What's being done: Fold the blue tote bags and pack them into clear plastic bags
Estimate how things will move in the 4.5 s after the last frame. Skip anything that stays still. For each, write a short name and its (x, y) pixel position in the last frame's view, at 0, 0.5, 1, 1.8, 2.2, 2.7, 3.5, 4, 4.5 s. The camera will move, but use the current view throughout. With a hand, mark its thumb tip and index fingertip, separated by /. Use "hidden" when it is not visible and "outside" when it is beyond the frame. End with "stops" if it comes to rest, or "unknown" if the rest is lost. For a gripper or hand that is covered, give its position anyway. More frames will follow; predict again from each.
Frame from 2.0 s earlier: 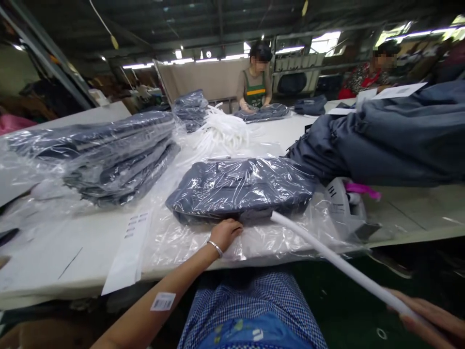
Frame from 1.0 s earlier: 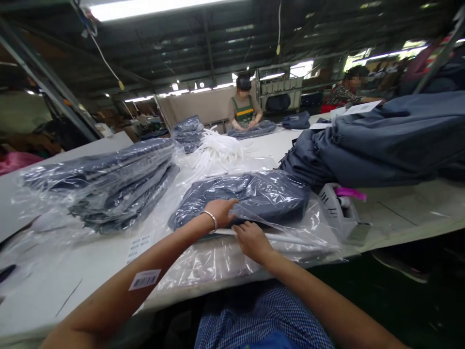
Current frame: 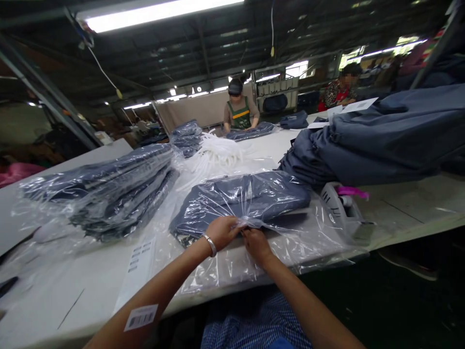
left hand: (244, 227)/(244, 228) (238, 248)/(248, 241) (239, 253)/(247, 248) (203, 212)/(202, 203) (206, 229)/(204, 217) (250, 262)/(249, 245) (259, 256)/(264, 241) (256, 247)/(259, 248) (260, 209)/(262, 212)
right hand: (245, 233)/(240, 229) (261, 240)/(252, 231) (294, 241)/(282, 235) (280, 194)/(278, 185) (283, 208)/(281, 196) (271, 271)/(263, 266) (263, 262)/(263, 263) (267, 261)/(264, 260) (258, 234)/(263, 237)

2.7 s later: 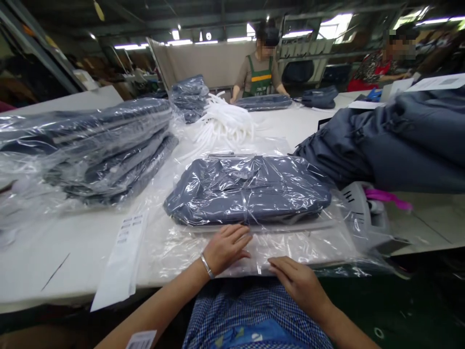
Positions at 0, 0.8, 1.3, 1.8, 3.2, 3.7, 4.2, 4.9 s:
blue tote bag in a clear plastic bag: (247, 192) (251, 194) (248, 194) (254, 199) (249, 199) (244, 195) stops
left hand: (251, 255)/(252, 236) (262, 249)/(270, 235) (258, 238)/(260, 238) (280, 207)/(281, 210) (281, 235)/(276, 236) (266, 231)/(269, 228) (259, 233)/(262, 229) (207, 227)/(206, 204)
right hand: (274, 269)/(266, 262) (270, 264)/(268, 262) (274, 262)/(269, 257) (264, 227)/(270, 231) unknown

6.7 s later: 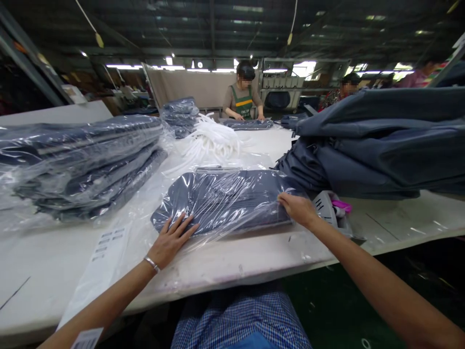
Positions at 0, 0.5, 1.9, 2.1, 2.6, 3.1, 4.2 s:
blue tote bag in a clear plastic bag: (229, 202) (238, 203) (241, 203) (242, 203) (241, 205) (238, 203) (220, 208)
left hand: (181, 235)/(198, 226) (184, 252)/(190, 236) (180, 243)/(176, 229) (181, 254)/(178, 236) (164, 235)/(170, 232) (169, 220)/(170, 225) (176, 214)/(176, 216)
right hand: (281, 202)/(279, 203) (276, 204)/(276, 205) (276, 205)/(276, 205) (276, 205)/(276, 205) (276, 205)/(276, 205) (278, 205)/(278, 206) (306, 238)/(309, 221)

